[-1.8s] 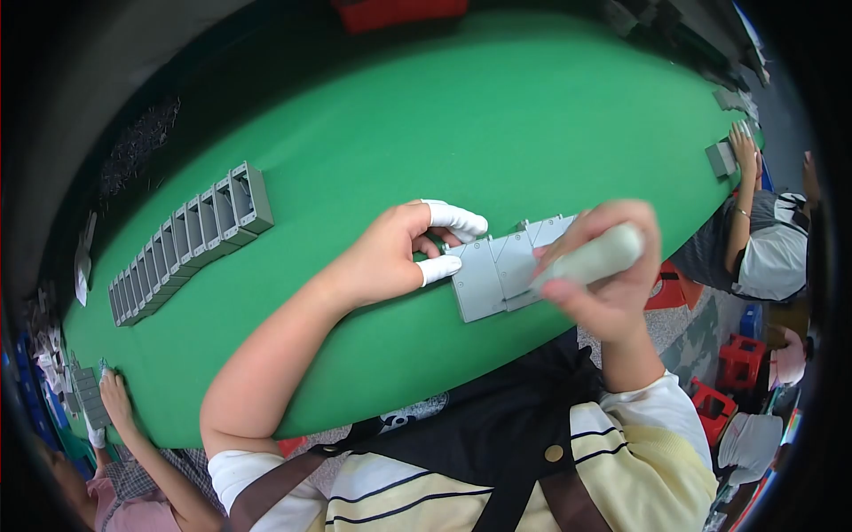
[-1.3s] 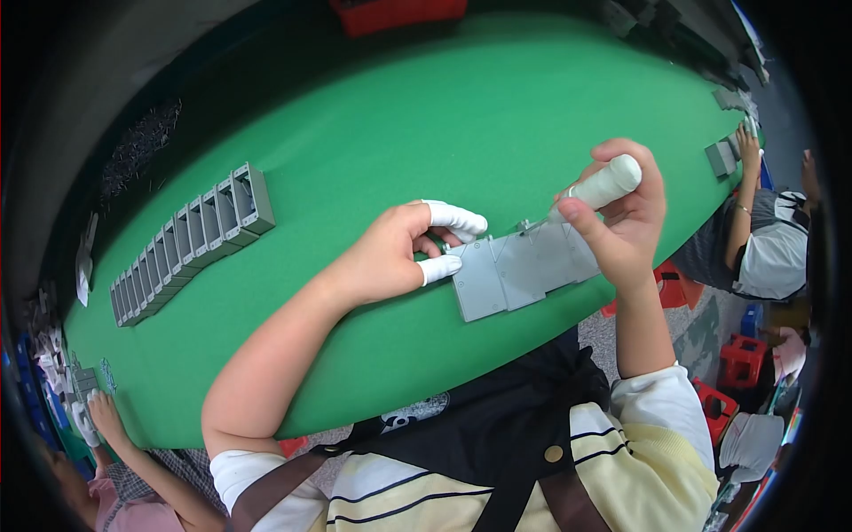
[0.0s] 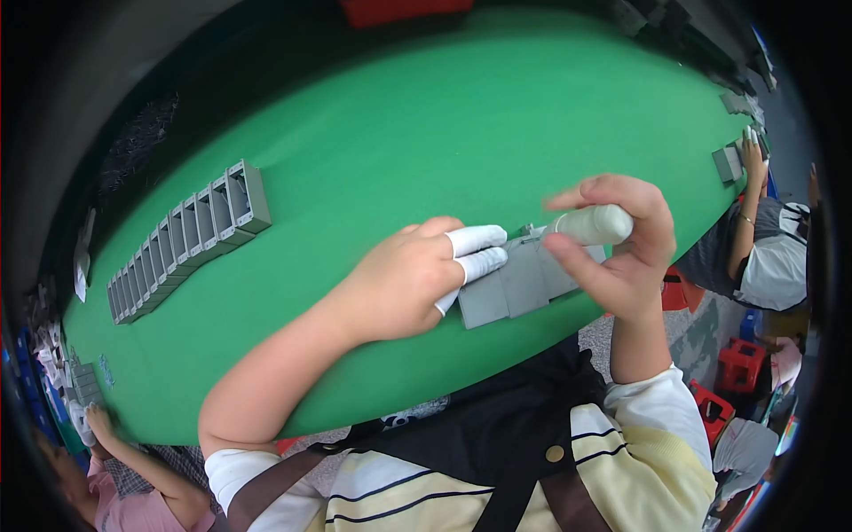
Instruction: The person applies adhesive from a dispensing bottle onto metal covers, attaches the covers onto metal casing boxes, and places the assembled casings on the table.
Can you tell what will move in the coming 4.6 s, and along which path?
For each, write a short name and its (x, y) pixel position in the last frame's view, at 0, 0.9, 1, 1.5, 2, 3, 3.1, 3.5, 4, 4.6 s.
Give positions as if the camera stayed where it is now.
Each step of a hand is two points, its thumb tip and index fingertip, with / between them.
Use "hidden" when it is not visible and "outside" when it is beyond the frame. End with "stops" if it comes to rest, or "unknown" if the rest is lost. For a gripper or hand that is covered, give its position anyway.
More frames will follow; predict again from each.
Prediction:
white-handled screwdriver-like tool: (586, 226) (588, 217) (589, 216) (590, 211) (588, 258) (562, 289) (565, 294) (570, 273) (547, 286) (512, 243)
left hand: (446, 283)/(500, 257) (433, 314)/(485, 272) (431, 315)/(487, 271) (431, 302)/(494, 262) (430, 297)/(492, 264) (451, 301)/(474, 284) (442, 304)/(477, 281) (434, 300)/(495, 271) (431, 308)/(497, 270) (454, 303)/(505, 273)
right hand: (554, 234)/(579, 191) (623, 262)/(591, 241) (617, 252)/(592, 224) (560, 238)/(590, 162) (549, 287)/(584, 210) (523, 313)/(531, 275) (532, 317)/(535, 290) (536, 295)/(550, 264) (539, 290)/(530, 277) (587, 320)/(566, 311)

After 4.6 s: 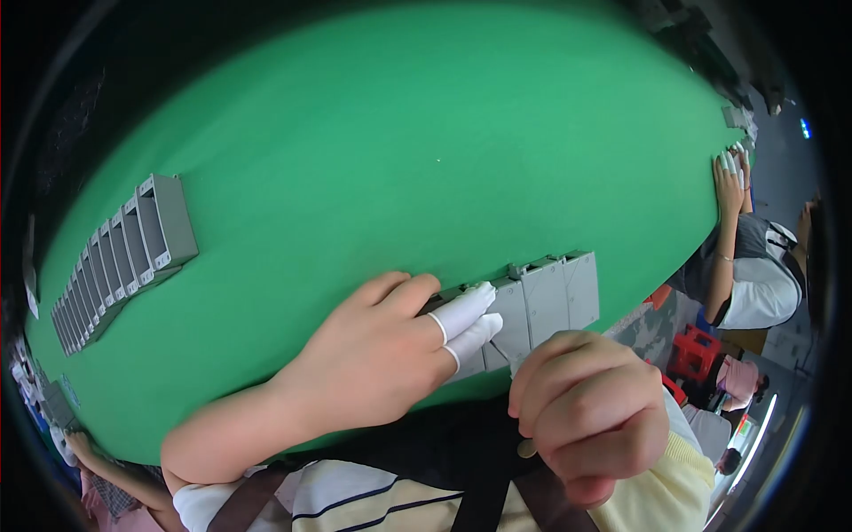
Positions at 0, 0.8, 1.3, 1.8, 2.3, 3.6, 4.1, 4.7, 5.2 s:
white-handled screwdriver-like tool: (513, 364) (617, 398) (620, 403) (597, 416) (588, 442) (666, 295) (650, 306) (658, 344) (619, 274)
left hand: (422, 361)/(484, 327) (404, 350)/(484, 324) (456, 397)/(502, 355) (443, 384)/(501, 352) (440, 384)/(500, 352) (501, 385)/(553, 338) (503, 385)/(556, 338) (497, 380)/(553, 335) (494, 364)/(554, 328)
right hand: (578, 521)/(559, 461) (566, 404)/(671, 353) (575, 410)/(633, 387) (544, 432)/(596, 413) (562, 438)/(551, 448) (620, 292)/(693, 253) (601, 309)/(672, 268) (688, 317)/(685, 293) (718, 356)/(661, 325)

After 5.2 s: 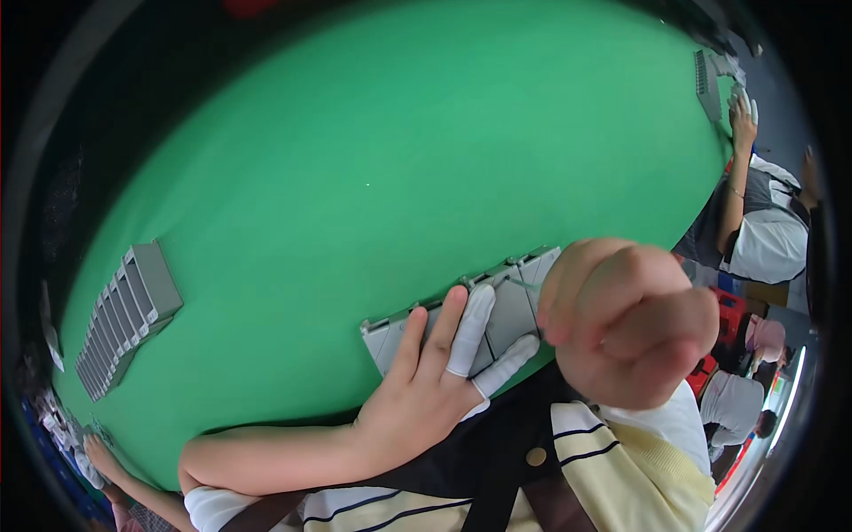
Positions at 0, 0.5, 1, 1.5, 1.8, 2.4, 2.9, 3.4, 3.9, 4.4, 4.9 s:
white-handled screwdriver-like tool: (535, 289) (616, 298) (651, 339) (605, 352) (589, 386) (578, 378) (574, 388) (660, 376) (627, 385) (614, 396) (627, 385)
left hand: (467, 376)/(527, 333) (472, 381)/(526, 339) (471, 392)/(525, 344) (474, 394)/(519, 342) (463, 385)/(509, 347) (456, 381)/(507, 345) (463, 384)/(496, 340) (476, 397)/(518, 331) stops
right hand: (681, 391)/(608, 343) (575, 333)/(631, 270) (603, 357)/(697, 276) (555, 371)/(625, 306) (538, 388)/(574, 363) (524, 384)/(583, 359) (538, 394)/(536, 383) (613, 381)/(704, 339) (580, 382)/(660, 358) (564, 399)/(618, 379) (585, 396)/(651, 355)

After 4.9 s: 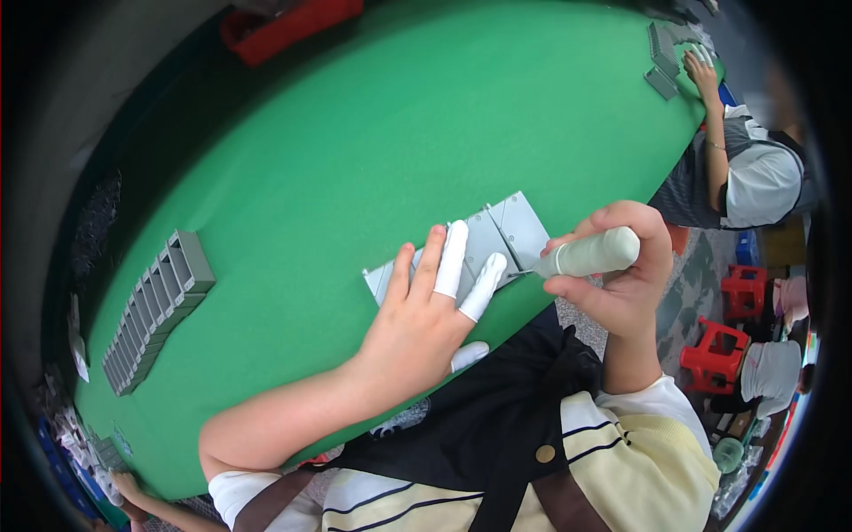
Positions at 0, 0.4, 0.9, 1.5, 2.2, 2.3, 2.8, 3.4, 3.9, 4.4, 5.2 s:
white-handled screwdriver-like tool: (586, 255) (611, 145) (586, 142) (574, 149) (603, 185) (595, 182) (573, 188) (578, 209) (638, 214) (629, 213) (662, 227)
right hand: (553, 281)/(591, 216) (587, 164)/(621, 98) (553, 165)/(585, 100) (538, 180)/(564, 114) (557, 203)/(610, 145) (547, 206)/(597, 147) (529, 210)/(567, 151) (530, 226)/(558, 184) (590, 224)/(643, 183) (583, 229)/(630, 183) (640, 212)/(648, 203)

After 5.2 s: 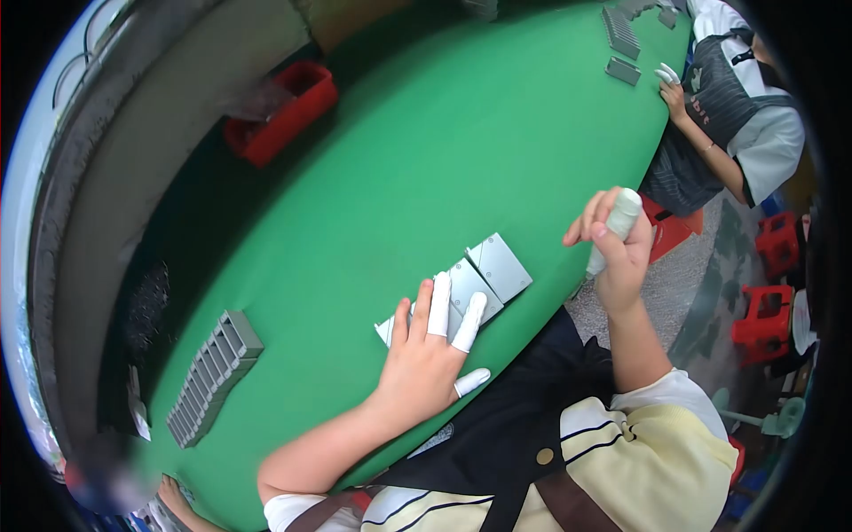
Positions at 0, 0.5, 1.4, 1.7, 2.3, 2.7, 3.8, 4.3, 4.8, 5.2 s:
white-handled screwdriver-like tool: (614, 229) (516, 246) (479, 269) (470, 265) (476, 272) (476, 274) (487, 282) (498, 244) (492, 258) (492, 259)
gray metal casing: (499, 267) (494, 272) (468, 297) (461, 300) (460, 301) (460, 301) (448, 312) (385, 268) (324, 262) (289, 273)
gray metal casing: (469, 287) (444, 318) (446, 313) (440, 314) (440, 314) (440, 314) (429, 324) (375, 286) (313, 275) (286, 288)
gray metal casing: hidden hidden (364, 335) (400, 347) (421, 331) (417, 329) (390, 313) hidden hidden hidden
gray metal casing: (386, 331) (386, 331) (386, 331) (386, 331) (386, 331) (377, 371) hidden hidden hidden hidden
left hand: (481, 368)/(478, 300) (452, 344)/(442, 304) (452, 350)/(426, 276) (404, 372)/(390, 289) (437, 364)/(411, 290) (372, 383)/(365, 296) (452, 343)/(422, 278) (401, 301)/(359, 233) (340, 289)/(294, 238) (315, 284)/(264, 226)
right hand: (587, 223)/(594, 212) (507, 268)/(500, 242) (462, 288)/(459, 258) (454, 285)/(448, 265) (458, 296)/(449, 270) (458, 297)/(450, 269) (472, 276)/(465, 244) (486, 235)/(478, 210) (479, 249)/(472, 222) (476, 248)/(470, 222)

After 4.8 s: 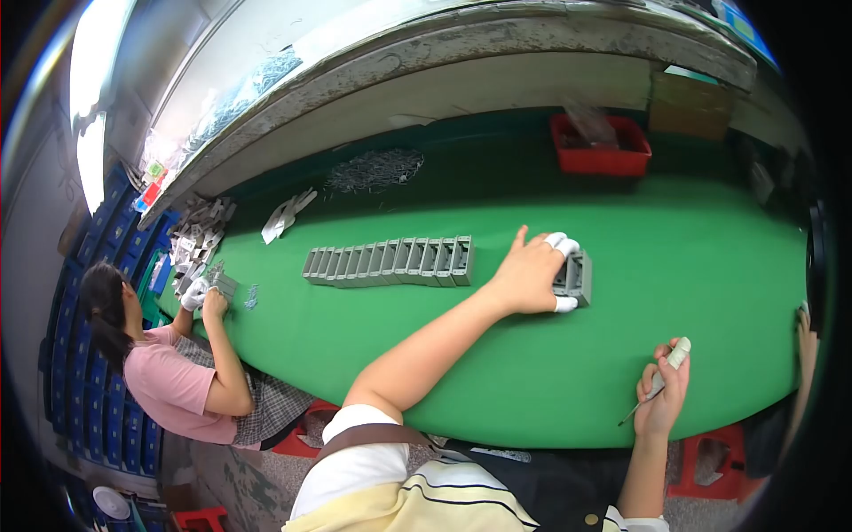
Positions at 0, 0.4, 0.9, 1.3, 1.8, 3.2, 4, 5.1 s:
white-handled screwdriver-like tool: (664, 371) (664, 371) (663, 369) (685, 361) (777, 296) (586, 299) (573, 324) (607, 252)
gray metal casing: (579, 278) (554, 262) (522, 266) (517, 266) hidden hidden (511, 254) (511, 254)
gray metal casing: (563, 278) (540, 268) hidden hidden hidden hidden (487, 257) (487, 257)
gray metal casing: (805, 326) (805, 326) (805, 326) (805, 326) (766, 289) (551, 323) (536, 356) (552, 353)
left hand: (568, 303)/(570, 244) (556, 284)/(562, 219) (533, 277)/(536, 252) (527, 272)/(529, 253) (523, 268)/(524, 249) (534, 270)/(530, 233) (560, 367)/(543, 301) (535, 378)/(580, 313)
right hand: (664, 358)/(673, 340) (664, 356)/(671, 338) (654, 359)/(664, 341) (668, 361)/(678, 343) (769, 300)/(778, 289) (575, 310)/(582, 300) (555, 337)/(560, 324) (592, 262)/(595, 229)

